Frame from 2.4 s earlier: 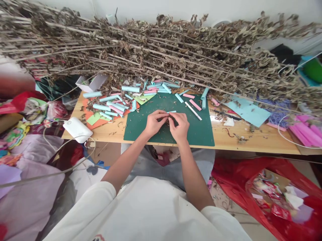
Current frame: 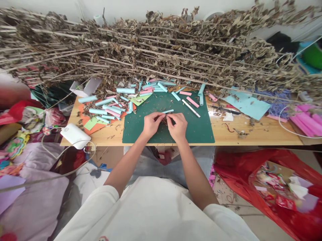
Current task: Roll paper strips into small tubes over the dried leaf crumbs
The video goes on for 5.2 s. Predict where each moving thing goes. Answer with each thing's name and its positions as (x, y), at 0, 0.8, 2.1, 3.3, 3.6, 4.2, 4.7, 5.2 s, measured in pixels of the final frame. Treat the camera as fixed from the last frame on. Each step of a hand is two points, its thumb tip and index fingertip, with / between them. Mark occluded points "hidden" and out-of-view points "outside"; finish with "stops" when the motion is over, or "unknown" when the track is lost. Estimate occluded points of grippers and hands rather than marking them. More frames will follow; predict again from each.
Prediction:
light blue paper tube: (168, 111) (168, 111) (168, 111) (175, 110) (182, 110) (170, 99) (173, 95) (182, 97)
pile of dried leaf crumbs: (165, 119) (165, 119) (165, 120) (165, 119) (165, 119) (168, 112) stops
left hand: (165, 116)/(166, 116) (165, 115)/(166, 117) (165, 116)/(167, 117) (163, 102)/(165, 101) (165, 104)/(166, 100) (168, 117)/(167, 106) (164, 109)/(167, 103) (164, 137)/(164, 112)
right hand: (168, 117)/(165, 116) (167, 117)/(166, 115) (167, 117)/(167, 117) (177, 114)/(176, 109) (181, 113)/(181, 109) (170, 100)/(167, 101) (170, 96)/(167, 97) (180, 100)/(176, 100)

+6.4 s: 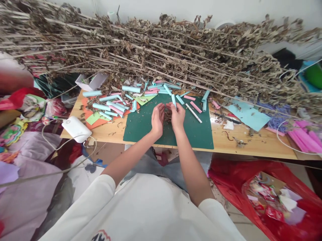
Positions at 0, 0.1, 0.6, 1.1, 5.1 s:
pile of dried leaf crumbs: (168, 116) (167, 118) (167, 118) (165, 117) (160, 110)
left hand: (155, 107)/(162, 103) (154, 105)/(159, 102) (159, 111)/(160, 104) (152, 112)/(156, 108) (150, 95)/(163, 86)
right hand: (174, 104)/(170, 104) (177, 104)/(172, 104) (179, 106)/(177, 102) (159, 118)/(165, 107) (160, 111)/(167, 86)

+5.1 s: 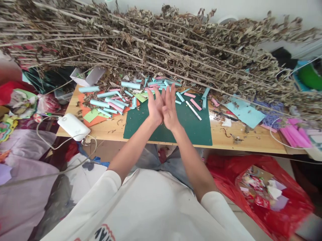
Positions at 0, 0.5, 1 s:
left hand: (152, 92)/(165, 83) (158, 97)/(169, 91) (163, 97)/(168, 90)
right hand: (164, 109)/(170, 83) (164, 107)/(177, 80) (165, 108)/(176, 84)

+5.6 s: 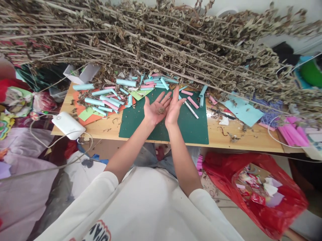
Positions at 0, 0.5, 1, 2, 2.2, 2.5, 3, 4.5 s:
pile of dried leaf crumbs: (160, 110) (161, 109) (165, 111) (164, 113) (166, 114) (165, 114) (166, 113) (165, 116)
left hand: (147, 95)/(164, 89) (158, 93)/(171, 91) (166, 112)/(165, 107) (164, 114)/(162, 110) stops
right hand: (181, 102)/(180, 86) (163, 111)/(162, 106) (167, 112)/(166, 107) (167, 113)/(167, 110) (168, 113)/(168, 111) (166, 114)/(166, 111) (168, 112)/(168, 109) (168, 114)/(169, 112)

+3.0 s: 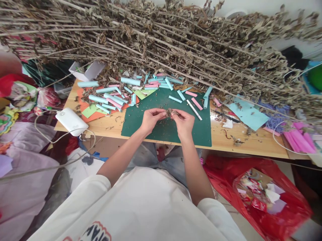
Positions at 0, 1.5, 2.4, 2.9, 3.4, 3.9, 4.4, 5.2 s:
left hand: (168, 114)/(166, 111) (167, 114)/(166, 112) (169, 106)/(170, 105) (172, 106)/(171, 105) (168, 104)/(169, 106) (161, 108)/(166, 105) (161, 115)/(165, 111) (165, 109)/(165, 102)
right hand: (171, 112)/(171, 110) (171, 115)/(173, 112) (173, 109)/(173, 104) (173, 109)/(173, 106) (174, 109)/(175, 107) (175, 113)/(173, 110) (176, 107)/(173, 109) (174, 104)/(172, 101)

